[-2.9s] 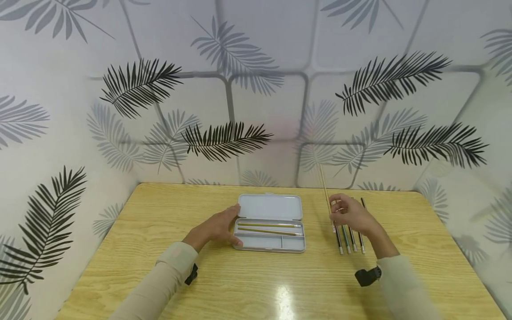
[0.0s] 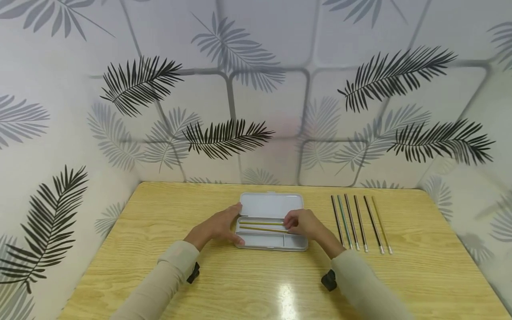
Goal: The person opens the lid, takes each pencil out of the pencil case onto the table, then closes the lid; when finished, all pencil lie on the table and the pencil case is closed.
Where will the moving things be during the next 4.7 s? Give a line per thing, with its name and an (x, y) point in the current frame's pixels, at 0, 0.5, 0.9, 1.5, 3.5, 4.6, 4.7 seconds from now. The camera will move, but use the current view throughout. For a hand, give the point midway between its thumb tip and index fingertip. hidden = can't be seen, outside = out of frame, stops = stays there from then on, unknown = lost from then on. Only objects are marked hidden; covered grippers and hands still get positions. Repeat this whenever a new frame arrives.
yellow pencil: (270, 230) (269, 232) (268, 226) (303, 203) (394, 228) stops
right hand: (286, 223) (285, 224) (283, 221) (304, 204) (375, 219) (283, 221) (282, 222)

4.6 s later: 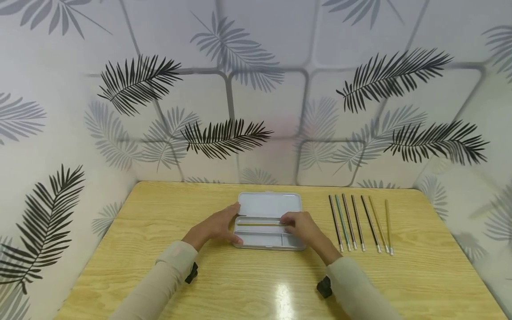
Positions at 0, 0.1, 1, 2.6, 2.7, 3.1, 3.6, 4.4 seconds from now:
yellow pencil: (267, 224) (267, 225) (273, 210) (395, 222) (397, 224) (400, 230) stops
right hand: (281, 221) (281, 222) (286, 212) (387, 222) (390, 224) (393, 230) (380, 219) (299, 216)

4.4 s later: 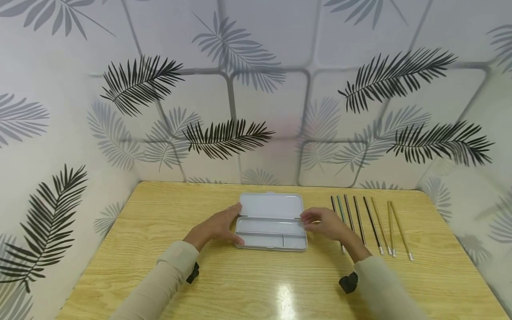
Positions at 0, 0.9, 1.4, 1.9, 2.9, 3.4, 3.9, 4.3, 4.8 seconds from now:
red pencil: hidden (266, 233) (266, 228) (291, 207) (389, 210) (399, 220) (410, 229) stops
right hand: (300, 217) (282, 228) (280, 226) (297, 210) (380, 209) unknown

